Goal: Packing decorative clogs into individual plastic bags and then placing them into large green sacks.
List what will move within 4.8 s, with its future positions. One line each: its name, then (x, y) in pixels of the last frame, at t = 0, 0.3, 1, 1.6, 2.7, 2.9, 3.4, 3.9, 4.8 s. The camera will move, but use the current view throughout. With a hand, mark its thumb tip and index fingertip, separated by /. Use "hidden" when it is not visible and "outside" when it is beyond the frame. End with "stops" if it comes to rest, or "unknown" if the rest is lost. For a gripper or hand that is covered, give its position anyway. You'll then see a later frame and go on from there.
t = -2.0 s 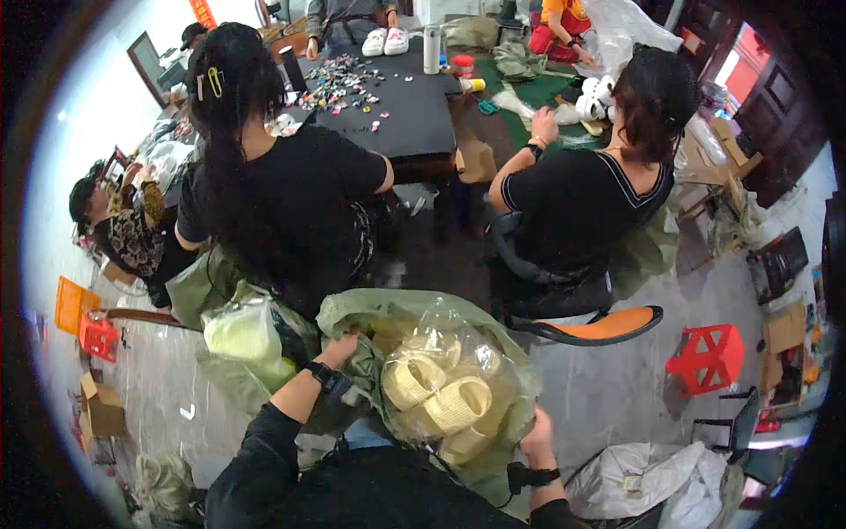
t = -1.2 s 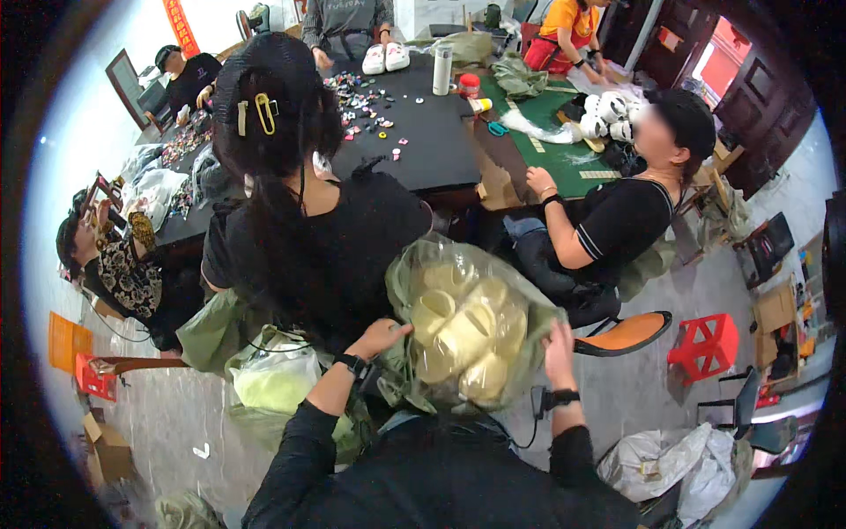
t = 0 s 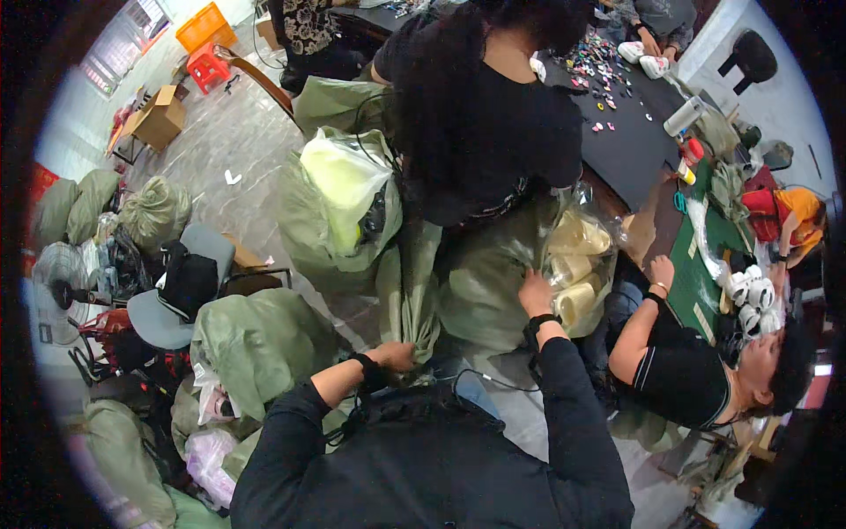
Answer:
empty green woven sack: (407, 298) (403, 297) (413, 300) (399, 285) (396, 295) (386, 316) (473, 429) (540, 510) outside
green sack with lime-colored package: (341, 212) (341, 212) (341, 212) (334, 195) (313, 194) (316, 196) (333, 211) (344, 243) hidden
left hand: (414, 365)/(410, 352) (406, 368)/(403, 353) (399, 328)/(403, 308) (315, 232)/(316, 232) (276, 219)/(279, 216) (283, 219)/(285, 216) (296, 213)/(296, 214) (464, 361)/(474, 355) outside
right hand: (528, 282)/(531, 273) (517, 292)/(525, 268) (427, 345)/(431, 342) (393, 350)/(397, 349) (412, 399)/(411, 392) (416, 430)/(415, 420) (506, 521)/(502, 526) outside/(532, 523) outside

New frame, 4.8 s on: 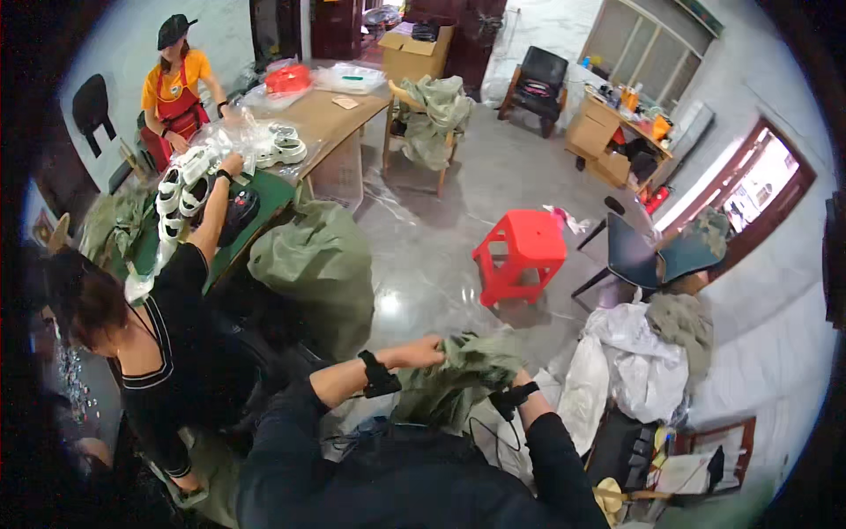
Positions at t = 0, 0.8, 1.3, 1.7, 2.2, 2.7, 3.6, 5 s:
empty green woven sack: (463, 373) (456, 192) (427, 128) (409, 101) (388, 88) (382, 93) (384, 118) (357, 109)
left hand: (450, 358)/(460, 351) (391, 188)/(394, 190) (369, 117)/(378, 123) (403, 122)/(402, 122) (362, 100)/(364, 86) (356, 129)/(348, 124) (375, 140)/(359, 146) (303, 191)/(299, 194)
right hand: (475, 336)/(469, 330) (495, 171)/(488, 173) (473, 117)/(478, 118) (400, 131)/(398, 126) (392, 84)/(394, 82) (382, 74)/(389, 74) (386, 95)/(389, 108) (290, 146)/(281, 149)

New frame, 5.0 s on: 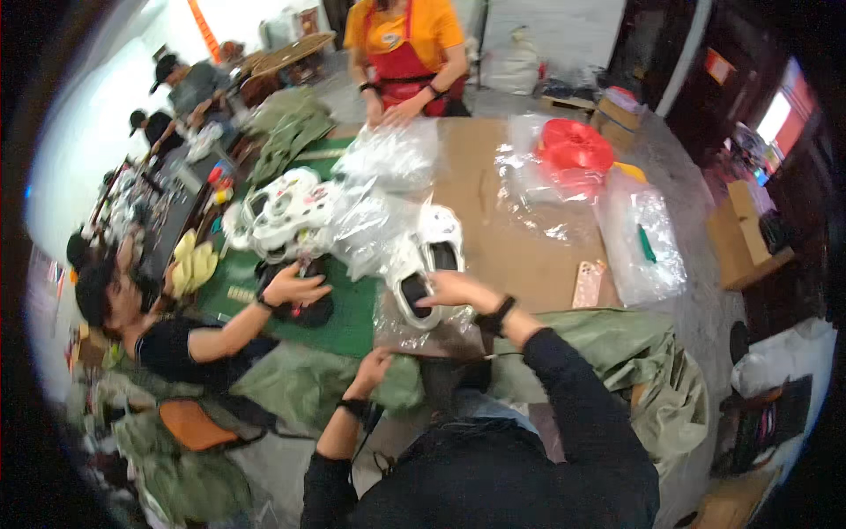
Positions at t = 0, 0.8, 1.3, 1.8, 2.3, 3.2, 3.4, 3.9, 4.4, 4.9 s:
clear plastic bag: (542, 205) (525, 136) (518, 178) (533, 212) (508, 225) (469, 234) (460, 229) (478, 219) (482, 241) (482, 241)
left hand: (389, 360)/(389, 353) (421, 303)/(423, 296) (409, 305)/(411, 294) (384, 323)/(388, 319) (380, 329)/(383, 326) (435, 276)/(441, 273) (431, 284)/(435, 273) (367, 329)/(361, 316) (396, 362)/(393, 348) (394, 365)/(391, 347)
right hand: (423, 306)/(426, 286) (531, 196)/(529, 160) (516, 206)/(502, 189) (574, 216)/(562, 213) (560, 218)/(587, 217) (507, 284)/(500, 278) (509, 271)/(500, 266) (516, 214)/(498, 213) (640, 369)/(640, 414) (698, 362)/(709, 390)

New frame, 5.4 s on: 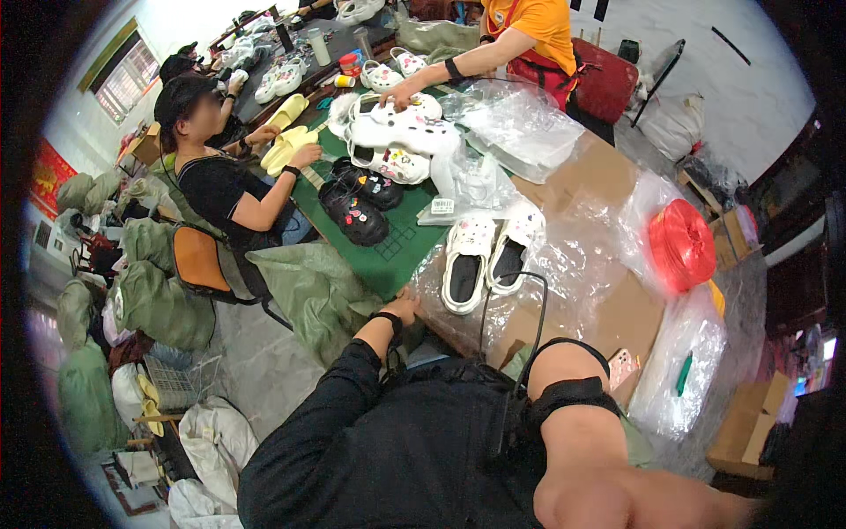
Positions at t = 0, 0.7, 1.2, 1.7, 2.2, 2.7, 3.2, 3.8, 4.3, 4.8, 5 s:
green sack of packed clogs: (315, 294) (315, 294) (315, 294) (315, 294) (315, 294) (315, 294) (315, 294) (320, 295) (313, 289) (344, 327) (341, 325)
left hand: (403, 313)/(419, 296) (401, 315)/(417, 296) (402, 317)/(421, 297) (401, 319)/(419, 296) (407, 313)/(420, 298) (409, 314)/(420, 299) (414, 287)/(410, 276) (371, 313)/(353, 301) (376, 350)/(388, 341) (355, 404)/(333, 383) (344, 392)/(320, 378)

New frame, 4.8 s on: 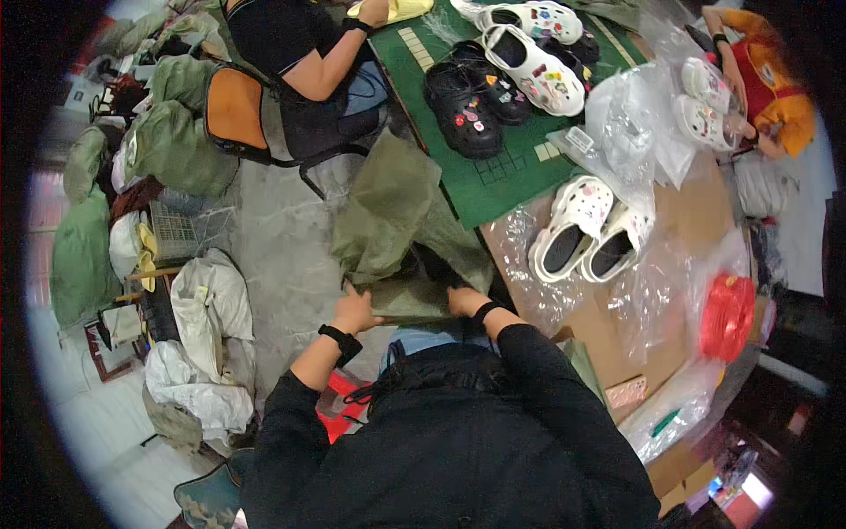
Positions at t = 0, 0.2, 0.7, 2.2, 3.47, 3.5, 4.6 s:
empty green woven sack: (582, 368) (582, 368) (582, 368) (516, 407) (543, 449) stops
green sack of packed clogs: (403, 238) (404, 241) (412, 281) (414, 238) (612, 266) stops
pair of white decorated clogs: (592, 233) (592, 233) (592, 233) (592, 233) (587, 305) (582, 304) (608, 296)
left hand: (385, 325)/(365, 292) (376, 308)/(351, 281) (332, 277)/(286, 259) (311, 194)/(309, 172) (569, 198)/(600, 175) (574, 192)/(609, 164) (556, 161)/(579, 137)
right hand: (451, 305)/(444, 289) (453, 283)/(458, 256) (477, 284)/(504, 251) (508, 415)/(507, 416) (594, 327)/(599, 315) (588, 329)/(594, 317) (605, 323)/(616, 314)

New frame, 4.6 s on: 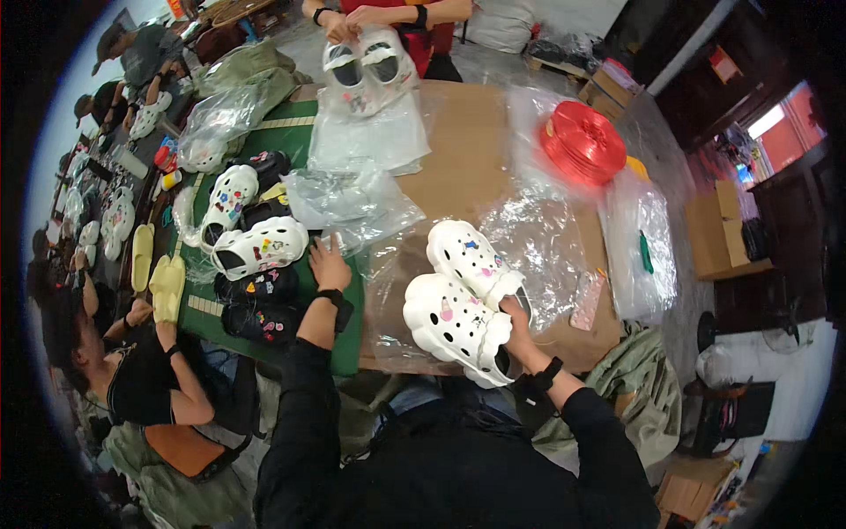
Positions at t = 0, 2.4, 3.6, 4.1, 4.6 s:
clear plastic bag: (542, 258) (462, 314) (427, 289) (419, 290) (419, 290)
pair of white decorated clogs: (467, 302) (322, 268) stops
frosted plastic bag with barcode label: (350, 205) (350, 205) (350, 205) (343, 172) (384, 169)
left hand: (343, 264)/(333, 233) (349, 314)/(375, 313) (424, 321)/(413, 281) unknown
right hand: (487, 319)/(488, 302) (488, 322)/(486, 322) (418, 268)/(425, 260) (375, 179)/(389, 180) (469, 181)/(464, 161)

